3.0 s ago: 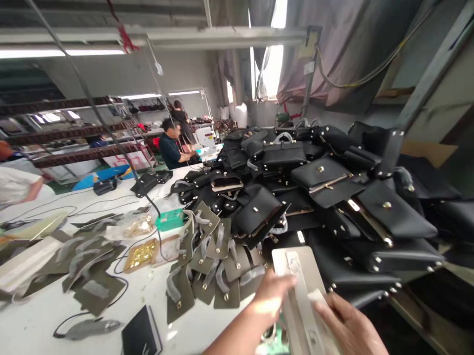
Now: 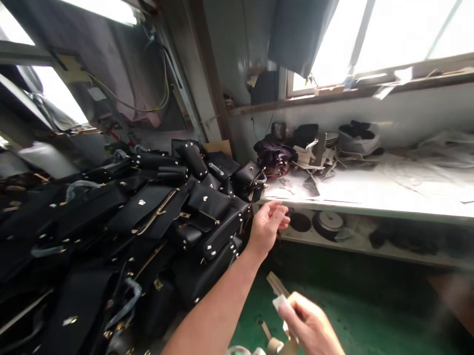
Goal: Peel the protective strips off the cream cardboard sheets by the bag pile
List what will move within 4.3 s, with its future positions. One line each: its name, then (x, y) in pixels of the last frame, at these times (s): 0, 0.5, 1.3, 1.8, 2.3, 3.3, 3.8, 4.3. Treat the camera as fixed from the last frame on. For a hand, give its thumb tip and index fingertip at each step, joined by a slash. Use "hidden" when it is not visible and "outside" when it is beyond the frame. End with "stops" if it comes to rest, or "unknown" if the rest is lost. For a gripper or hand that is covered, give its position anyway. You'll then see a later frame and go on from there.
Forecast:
long strip of paper-backed tape: (281, 305) (199, 332) outside hidden hidden hidden hidden outside
left hand: (282, 207)/(281, 202) (194, 349)/(205, 341) outside outside outside unknown
right hand: (279, 304)/(289, 330) (196, 341)/(211, 336) outside unknown

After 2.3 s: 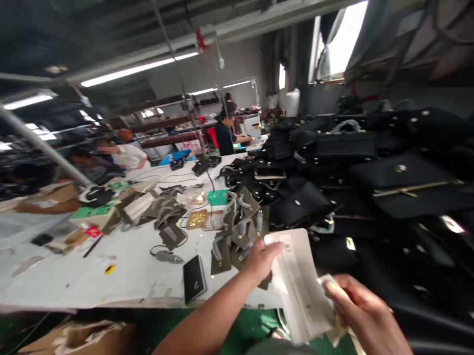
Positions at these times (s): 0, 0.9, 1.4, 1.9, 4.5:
cream and olive panel with handle: (299, 284) (313, 279) (320, 276) (319, 299) hidden

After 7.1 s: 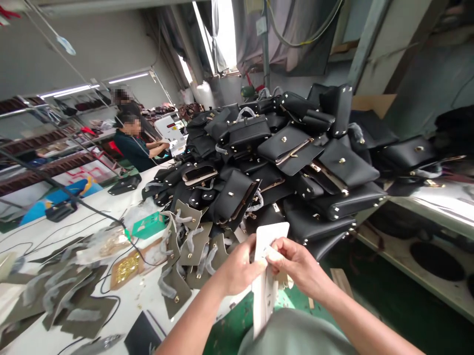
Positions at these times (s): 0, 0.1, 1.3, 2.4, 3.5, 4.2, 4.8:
cream and olive panel with handle: (267, 276) (275, 275) (272, 248) (265, 245) (322, 242) (359, 238) outside
long strip of paper-backed tape: (272, 254) (283, 252) (269, 273) (281, 281) (342, 293) (375, 291) (472, 316)
left hand: (269, 265)/(275, 246) (275, 259)/(286, 246) (274, 225)/(274, 227) (263, 253)/(271, 255) (349, 291)/(336, 270) (377, 282)/(357, 262) outside
right hand: (270, 253)/(276, 261) (281, 249)/(286, 258) (272, 267)/(286, 283) (281, 279)/(297, 298) (337, 282)/(350, 304) (370, 294)/(396, 320) unknown

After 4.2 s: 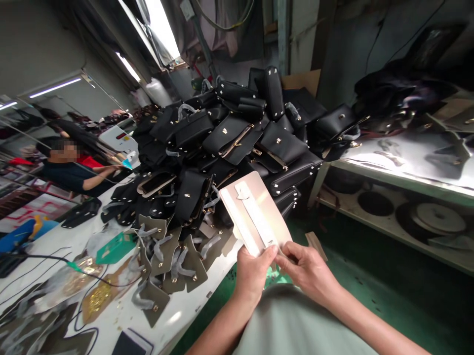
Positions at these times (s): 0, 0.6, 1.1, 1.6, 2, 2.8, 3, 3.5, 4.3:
cream and olive panel with handle: (256, 216) (404, 241) hidden hidden hidden hidden hidden hidden hidden
long strip of paper-backed tape: (280, 252) (335, 250) (392, 248) (261, 237) (212, 249) (212, 252) (215, 250) (224, 252) (217, 245)
left hand: (277, 246)/(271, 234) (425, 255)/(415, 244) (415, 201)/(405, 203) (262, 238)/(267, 236) (209, 246)/(221, 244) (211, 247)/(211, 247) (215, 248)/(216, 247) (226, 250)/(226, 250) (208, 250)/(223, 247)

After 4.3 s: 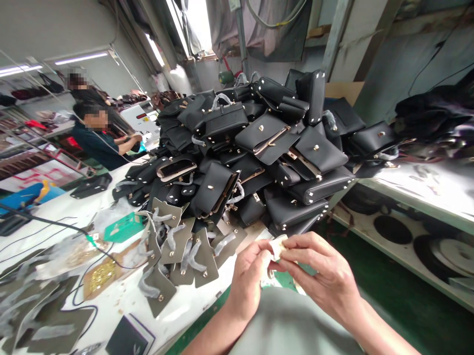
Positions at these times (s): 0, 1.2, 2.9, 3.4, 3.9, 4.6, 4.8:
cream and olive panel with handle: (201, 258) (201, 258) (201, 258) (203, 261) (198, 261) (240, 282) (250, 272)
long strip of paper-backed tape: (278, 247) (285, 248) (275, 264) (257, 266) (242, 268) (235, 251) (247, 245)
left hand: (270, 250)/(282, 249) (284, 264)/(291, 262) (263, 263)/(271, 268) (208, 248)/(198, 240) (191, 247)/(193, 241) (226, 257)/(233, 244) (245, 244)/(246, 236)
right hand: (285, 263)/(282, 259) (296, 264)/(292, 263) (283, 271)/(279, 256) unknown

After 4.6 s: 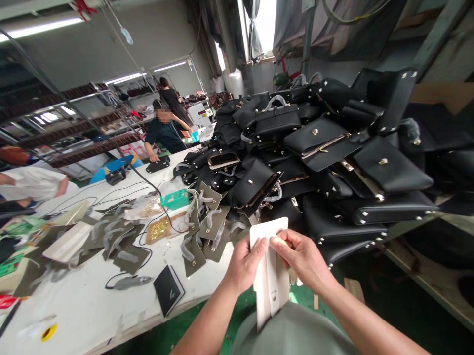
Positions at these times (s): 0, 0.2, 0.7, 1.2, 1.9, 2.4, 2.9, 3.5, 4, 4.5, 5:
cream and olive panel with handle: (270, 271) (282, 266) (291, 246) (284, 266) (287, 251) (293, 249) (310, 240) (328, 240) hidden hidden hidden
long strip of paper-backed tape: (276, 240) (287, 238) (293, 277) (306, 257) (303, 268) (313, 271) (319, 269) (389, 290) (469, 339) outside (365, 264)
left hand: (268, 241)/(273, 233) (287, 236)/(287, 230) (294, 213)/(289, 214) (276, 245)/(278, 251) (284, 248)/(289, 242) (291, 250)/(305, 265) (314, 253)/(321, 251) (353, 273)/(346, 261) unknown
right hand: (273, 238)/(282, 253) (287, 238)/(297, 254) (297, 276)/(311, 291) (306, 257)/(303, 267) (301, 264)/(307, 275) (312, 269)/(318, 286) (316, 263)/(324, 282) (351, 283)/(351, 292) unknown

